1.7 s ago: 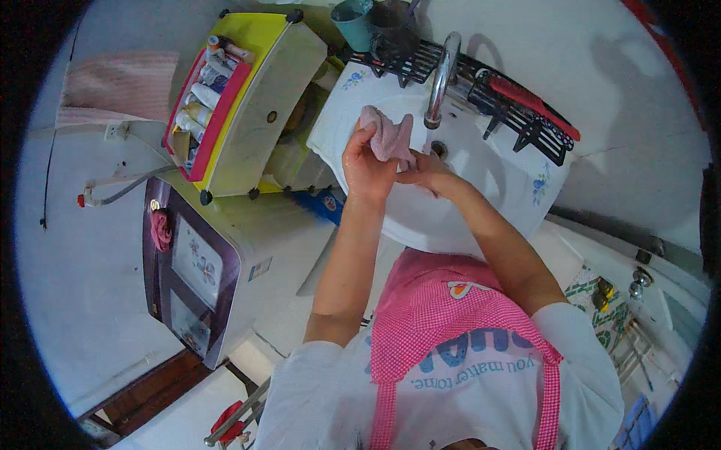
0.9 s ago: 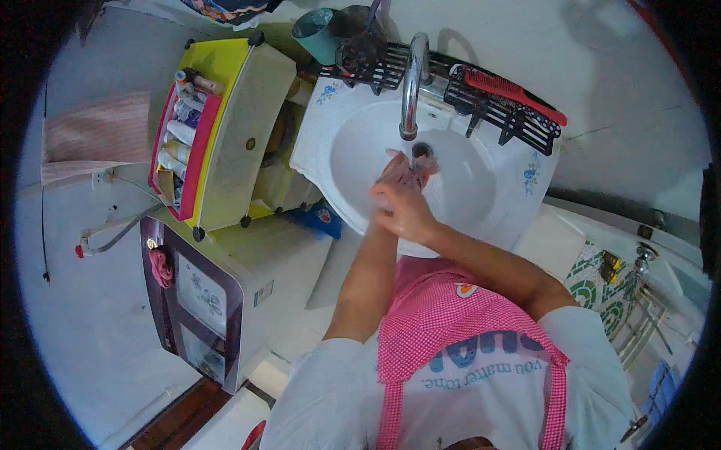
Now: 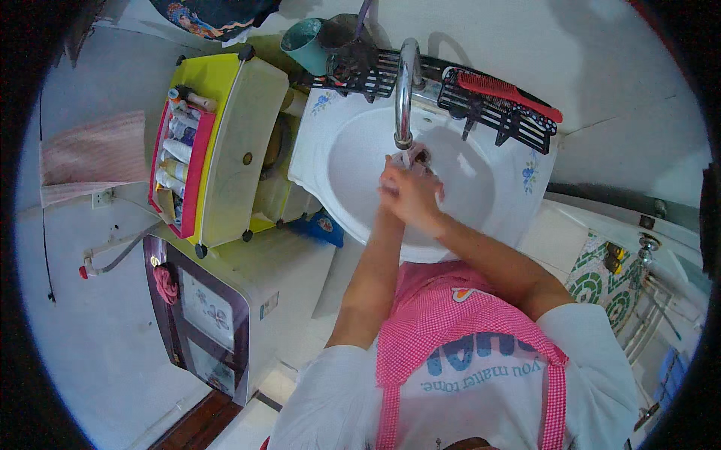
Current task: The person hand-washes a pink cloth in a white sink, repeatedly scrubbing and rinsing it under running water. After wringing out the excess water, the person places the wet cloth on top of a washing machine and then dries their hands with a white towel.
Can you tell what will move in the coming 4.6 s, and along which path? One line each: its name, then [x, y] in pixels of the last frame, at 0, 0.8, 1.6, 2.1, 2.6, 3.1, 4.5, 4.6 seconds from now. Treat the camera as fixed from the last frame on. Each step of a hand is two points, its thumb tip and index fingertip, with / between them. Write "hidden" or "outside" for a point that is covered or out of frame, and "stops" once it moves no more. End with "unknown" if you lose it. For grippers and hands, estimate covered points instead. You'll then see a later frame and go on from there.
pink cloth: [415, 166] [420, 173] [408, 168] [414, 170] [414, 181] [399, 180] stops
left hand: [392, 158]/[417, 152] [401, 161]/[413, 158] [375, 159]/[386, 152] [404, 162]/[419, 155] [403, 164]/[413, 160] [394, 158]/[409, 155] [395, 177]/[401, 175] [390, 175]/[397, 170]
right hand: [383, 190]/[388, 177] [421, 139]/[428, 141] [428, 145]/[423, 144] [411, 154]/[421, 145] [404, 150]/[405, 158] [386, 191]/[394, 170] [417, 166]/[422, 161] [418, 172]/[423, 165]

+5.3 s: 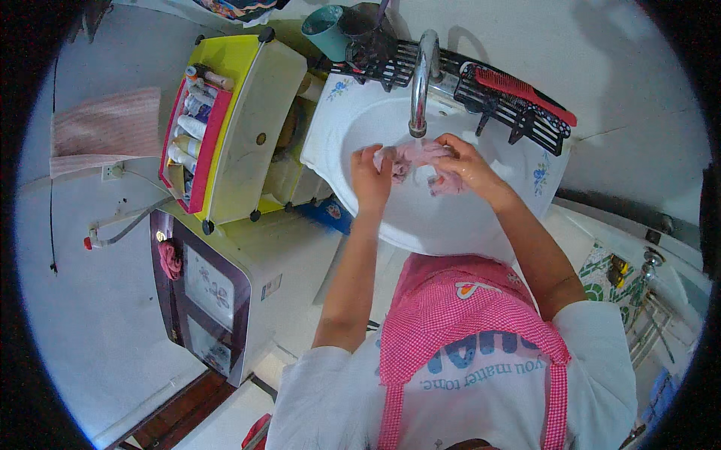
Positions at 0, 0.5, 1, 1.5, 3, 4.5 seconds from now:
pink cloth: [422, 157] [417, 166] [414, 155] [416, 164] [419, 178] [416, 154]
left hand: [392, 154]/[389, 154] [407, 165]/[419, 159] [379, 157]/[395, 150] [411, 177]/[414, 157] [413, 163]/[427, 162] [413, 153]/[419, 148]
right hand: [434, 163]/[430, 152] [430, 160]/[431, 164] [445, 142]/[433, 138] [423, 153]/[419, 161] [385, 195]/[396, 189] [416, 155]/[429, 144]

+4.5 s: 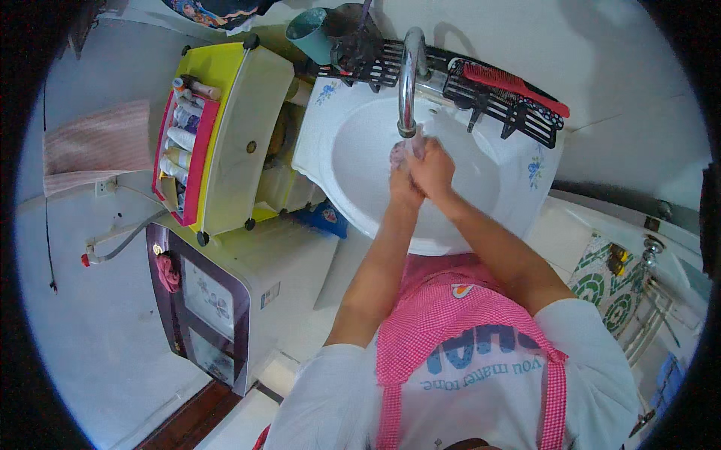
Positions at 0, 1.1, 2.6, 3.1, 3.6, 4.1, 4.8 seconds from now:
pink cloth: [407, 154] [418, 172] [448, 179] [445, 178] [413, 186] [405, 183] [330, 238]
chrome faucet handle: [442, 80] [442, 80] [442, 80] [442, 80] [456, 107] [449, 109] [449, 109]
left hand: [405, 154]/[410, 148] [407, 156]/[419, 148] [459, 177]/[446, 171] [463, 183]/[446, 173] [381, 180]/[397, 170] [377, 198]/[371, 198] [298, 203]/[306, 199]
right hand: [407, 156]/[419, 143] [414, 142]/[424, 143] [425, 166]/[421, 172] [431, 164]/[434, 169] [471, 135]/[466, 95] [425, 178]/[419, 171] [361, 268]/[341, 257]

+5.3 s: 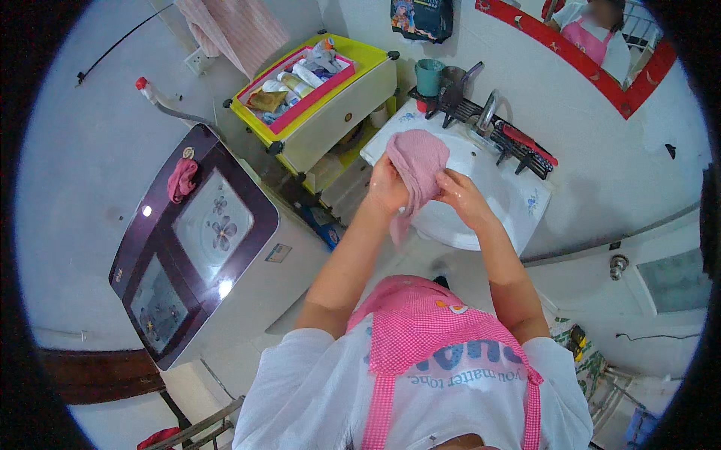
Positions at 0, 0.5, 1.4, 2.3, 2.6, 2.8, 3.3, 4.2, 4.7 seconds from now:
pink cloth: [416, 166] [418, 159] [471, 188] [511, 214] [500, 207] [500, 194] [462, 227] [421, 132] [409, 130]
left hand: [392, 143]/[416, 136] [384, 131]/[411, 122] [422, 146]/[420, 128] [476, 218]/[480, 204] [490, 228]/[486, 214] [501, 212]/[493, 197] [456, 243]/[456, 233] [407, 151]/[414, 134] [410, 152]/[407, 132]
right hand: [444, 169]/[430, 174] [457, 149]/[441, 143] [515, 149]/[518, 146] [538, 218]/[543, 202] [506, 220]/[510, 200] [512, 207]/[515, 187] [471, 254]/[469, 237] [412, 156]/[416, 141] [420, 152]/[419, 137]

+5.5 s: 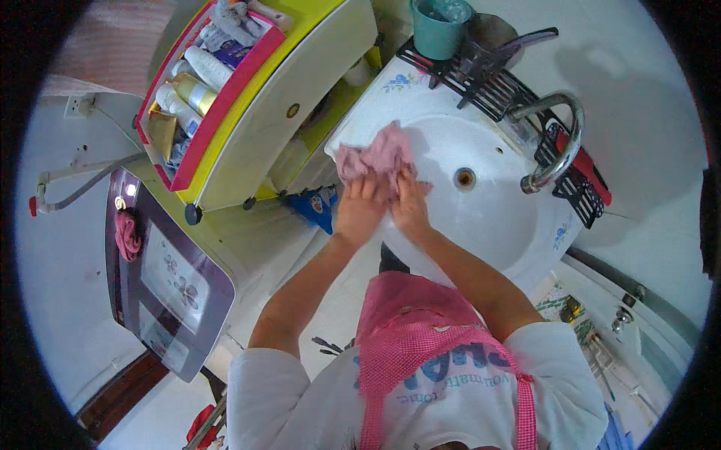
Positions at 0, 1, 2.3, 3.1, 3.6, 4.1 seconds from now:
pink cloth: [379, 159] [462, 167] [475, 205] [409, 227] [417, 126] [389, 129]
left hand: [385, 201]/[385, 178] [465, 198]/[468, 183] [476, 245]/[476, 230] [389, 243]/[392, 228] [413, 143]/[414, 113] [373, 145]/[373, 118]
right hand: [393, 202]/[398, 178] [488, 183]/[480, 167] [488, 220]/[481, 208] [411, 265]/[407, 247] [387, 157]/[408, 136] [376, 168]/[387, 142]

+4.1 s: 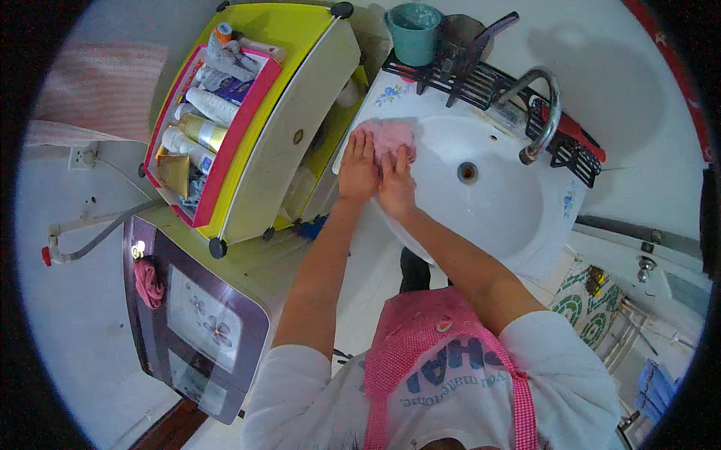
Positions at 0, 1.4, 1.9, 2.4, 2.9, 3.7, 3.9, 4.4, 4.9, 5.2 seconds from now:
pink cloth: [388, 141] [546, 212] [499, 246] [448, 240] [408, 203] [391, 97] [376, 134] [458, 238] [504, 234] [489, 248]
left hand: [376, 159]/[371, 133] [532, 238]/[537, 216] [483, 272]/[487, 253] [433, 264]/[433, 240] [396, 222]/[398, 198] [379, 124]/[372, 101] [372, 161]/[366, 137] [457, 252]/[459, 231] [500, 245]/[501, 227] [477, 260]/[474, 256]
right hand: [383, 180]/[388, 153] [549, 240]/[552, 225] [512, 271]/[506, 258] [456, 262]/[450, 248] [413, 237]/[411, 217] [390, 132]/[389, 108] [385, 170]/[381, 145] [476, 261]/[473, 244] [519, 260]/[517, 246] [502, 262]/[490, 245]

